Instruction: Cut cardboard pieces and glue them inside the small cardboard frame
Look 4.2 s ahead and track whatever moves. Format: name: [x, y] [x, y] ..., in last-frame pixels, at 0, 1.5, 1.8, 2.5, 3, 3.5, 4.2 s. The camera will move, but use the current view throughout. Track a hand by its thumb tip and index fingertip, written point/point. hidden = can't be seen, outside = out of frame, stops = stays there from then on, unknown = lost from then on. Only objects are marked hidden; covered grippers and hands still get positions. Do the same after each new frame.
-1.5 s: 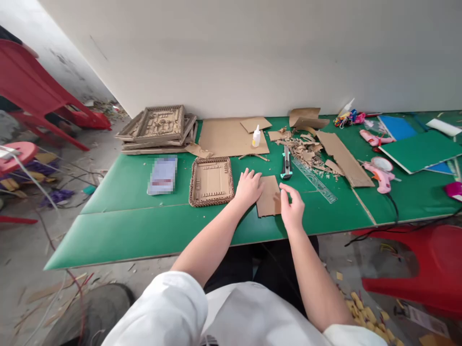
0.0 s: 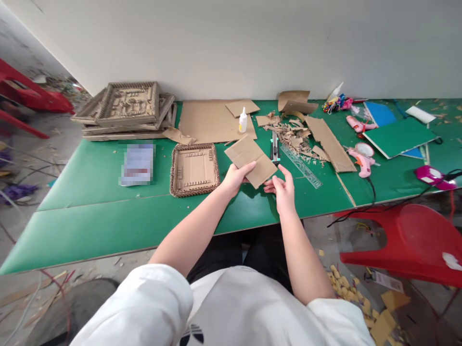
right hand: [273, 176]/[278, 165] [271, 180]/[281, 164] [271, 180]/[281, 163] [272, 182]/[278, 165] [272, 182]/[277, 165] [271, 177]/[268, 177] [270, 179]/[267, 185]

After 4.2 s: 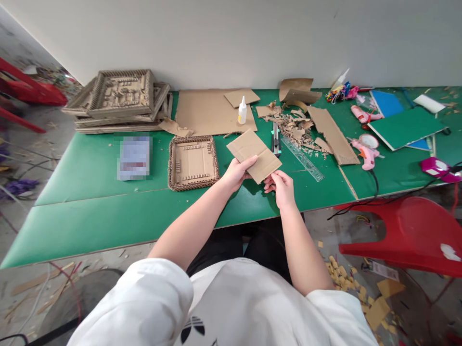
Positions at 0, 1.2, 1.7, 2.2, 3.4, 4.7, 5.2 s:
small rectangular cardboard piece: [254, 156] [246, 149] [248, 149] [250, 150] [251, 151] [258, 147] [257, 148]
left hand: [258, 157]/[258, 154] [247, 148]/[246, 145] [251, 151]/[250, 148] [256, 154]/[254, 153] [255, 152]/[254, 150] [272, 174]/[271, 173] [273, 171]/[271, 174]
right hand: [271, 173]/[268, 178] [286, 168]/[282, 173] [262, 175]/[260, 177] [260, 180]/[258, 183] [263, 177]/[260, 182] [268, 176]/[267, 180] [270, 174]/[269, 181]

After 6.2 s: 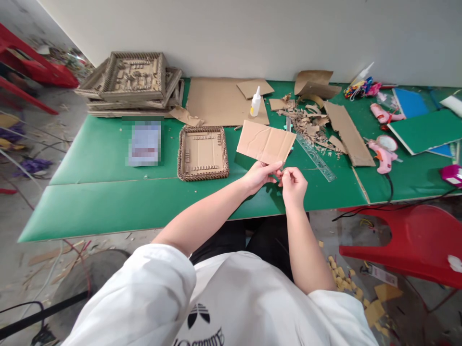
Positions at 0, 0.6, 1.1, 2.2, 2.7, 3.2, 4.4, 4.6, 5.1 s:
small rectangular cardboard piece: [266, 143] [268, 143] [269, 146] [255, 139] [262, 141] [269, 149] stops
black and teal utility knife: [288, 126] [288, 126] [288, 126] [288, 126] [288, 126] [288, 126] [282, 110] [282, 109] [289, 101]
left hand: [284, 162]/[283, 167] [285, 165]/[280, 172] [286, 168]/[284, 171] [279, 156]/[279, 163] [278, 159]/[280, 161] [272, 171]/[270, 180] [266, 159]/[261, 170] [263, 154]/[259, 169] [261, 152]/[258, 170]
right hand: [284, 171]/[282, 176] [282, 169]/[279, 176] [282, 170]/[280, 177] [292, 173]/[288, 173] [312, 163]/[310, 167] [304, 139]/[303, 145] [283, 143]/[289, 130] [284, 143]/[291, 129] [295, 131]/[300, 125]

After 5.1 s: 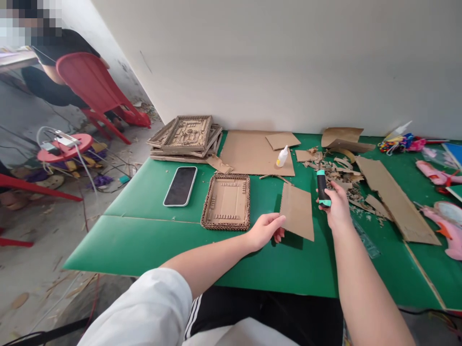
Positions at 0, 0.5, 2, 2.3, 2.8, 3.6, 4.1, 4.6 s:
small rectangular cardboard piece: [297, 211] [297, 211] [291, 194] [291, 195] [292, 195] [292, 196] [294, 200] [296, 205]

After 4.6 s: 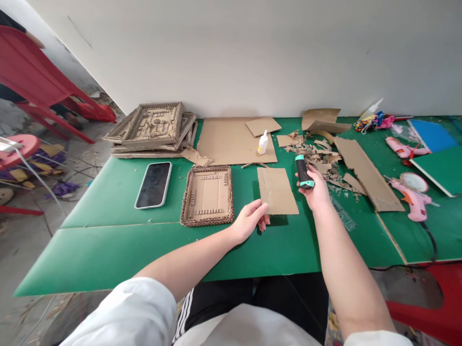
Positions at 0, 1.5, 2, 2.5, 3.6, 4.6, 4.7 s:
small rectangular cardboard piece: [277, 191] [292, 199] [294, 205] [292, 202] [292, 203] [288, 196] [285, 195]
black and teal utility knife: [302, 171] hidden [266, 180] [265, 179] hidden hidden [299, 155]
left hand: [269, 203]/[266, 215] [274, 214]/[271, 224] [277, 217]/[273, 227] [278, 216]/[275, 224] [276, 216]/[272, 225] [274, 212]/[270, 221] [273, 209]/[268, 220]

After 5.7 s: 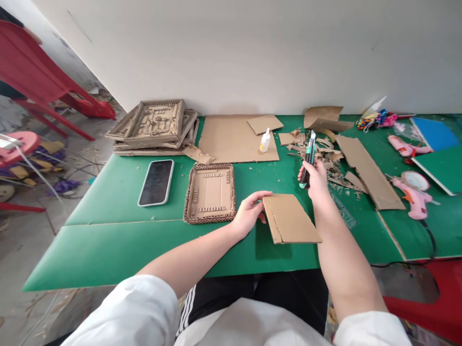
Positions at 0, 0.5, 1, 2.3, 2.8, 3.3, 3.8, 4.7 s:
small rectangular cardboard piece: [290, 219] [294, 216] [285, 214] [284, 212] [280, 200] [281, 203] [278, 221] [271, 232]
black and teal utility knife: [308, 160] [308, 160] [296, 172] [289, 167] [298, 163] [304, 165] [333, 222] [267, 216]
left hand: [269, 201]/[271, 195] [270, 202]/[270, 199] [271, 201]/[260, 186] [270, 200]/[260, 183] [272, 206]/[266, 191] [273, 207]/[270, 197] [285, 235]/[289, 222] [275, 276]/[283, 240]
right hand: [304, 161]/[309, 162] [303, 161]/[308, 161] [291, 171]/[292, 170] [281, 181]/[286, 174] [286, 173]/[292, 167] [291, 177]/[299, 170] [326, 226]/[329, 221] [270, 220]/[278, 216]

